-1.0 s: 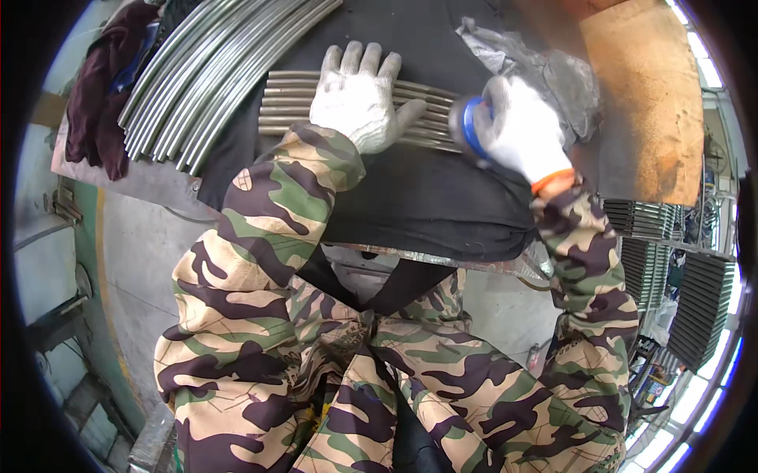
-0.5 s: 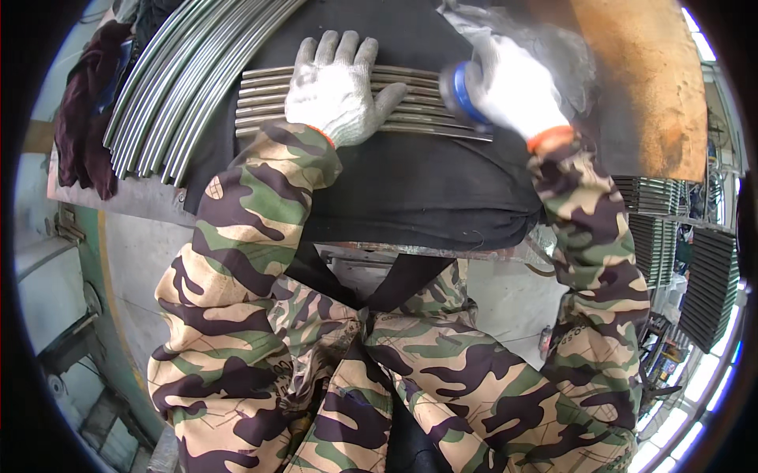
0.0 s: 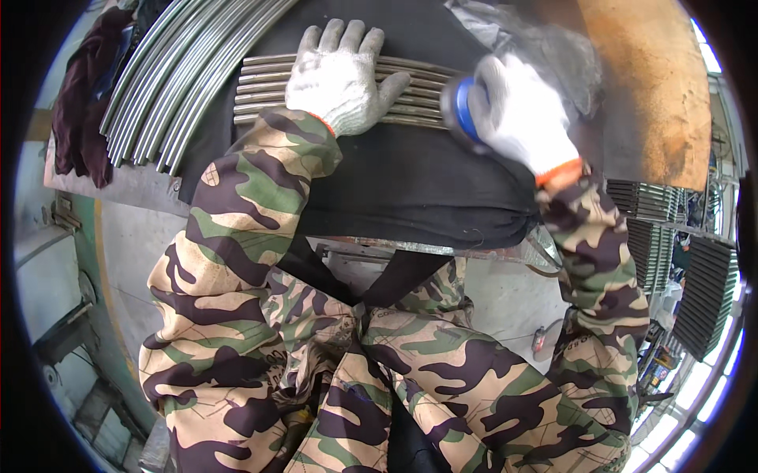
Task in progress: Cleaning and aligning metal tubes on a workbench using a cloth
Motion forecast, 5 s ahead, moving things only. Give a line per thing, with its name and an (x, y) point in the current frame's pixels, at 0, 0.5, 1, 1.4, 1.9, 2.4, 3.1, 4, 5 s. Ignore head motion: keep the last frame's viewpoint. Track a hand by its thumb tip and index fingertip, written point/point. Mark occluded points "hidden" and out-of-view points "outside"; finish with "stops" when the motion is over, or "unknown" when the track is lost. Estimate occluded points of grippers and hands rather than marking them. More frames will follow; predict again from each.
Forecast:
round blue-handled scrubbing pad: (463, 111) (466, 92) (447, 113) (454, 95) (431, 96) (462, 71) (457, 84) (449, 115) (449, 114)
row of short straight metal tubes: (358, 91) (361, 96) (360, 104) (361, 110) (368, 114) (375, 111) (366, 115) (358, 114) (350, 110)
left hand: (395, 75)/(372, 31) (393, 87)/(372, 39) (377, 98)/(366, 54) (385, 114)/(374, 63) (368, 107)/(369, 58) (378, 113)/(379, 61) (387, 110)/(378, 65) (396, 107)/(383, 61) (391, 109)/(376, 64)
right hand: (476, 83)/(484, 74) (474, 74)/(483, 65) (453, 96)/(460, 81) (466, 79)/(477, 68) (450, 99)/(454, 92) (468, 82)/(472, 76) (466, 78)/(473, 69) (463, 93)/(473, 86) (451, 96)/(462, 86)

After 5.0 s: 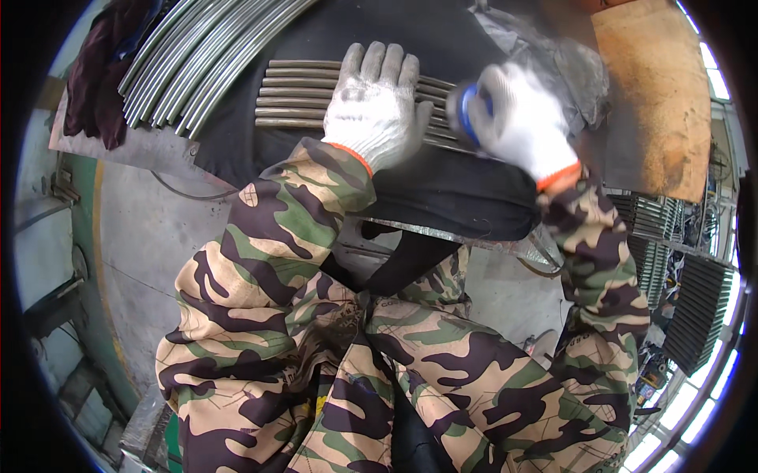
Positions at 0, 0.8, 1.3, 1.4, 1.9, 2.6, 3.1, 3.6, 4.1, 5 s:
round blue-handled scrubbing pad: (467, 114) (487, 97) (464, 124) (469, 95) (469, 113) (437, 102) (454, 86) (442, 87) (462, 108) (456, 100)
row of short straight metal tubes: (374, 101) (390, 99) (388, 105) (390, 105) (394, 105) (376, 110) (378, 97) (372, 105) (394, 91) (380, 92)
left hand: (413, 104)/(404, 60) (422, 96)/(417, 52) (414, 109)/(414, 64) (410, 109)/(411, 64) (417, 108)/(420, 71) (393, 104)/(397, 68) (381, 94)/(382, 55) (386, 100)/(381, 61) (396, 76)/(391, 37) (405, 70)/(396, 49)
right hand: (470, 97)/(481, 89) (493, 81)/(508, 79) (483, 112)/(487, 96) (483, 87)/(491, 81) (483, 104)/(488, 91) (453, 106)/(451, 90) (464, 87)/(466, 77) (450, 86)/(455, 76) (458, 92)/(468, 84) (472, 88)/(482, 83)

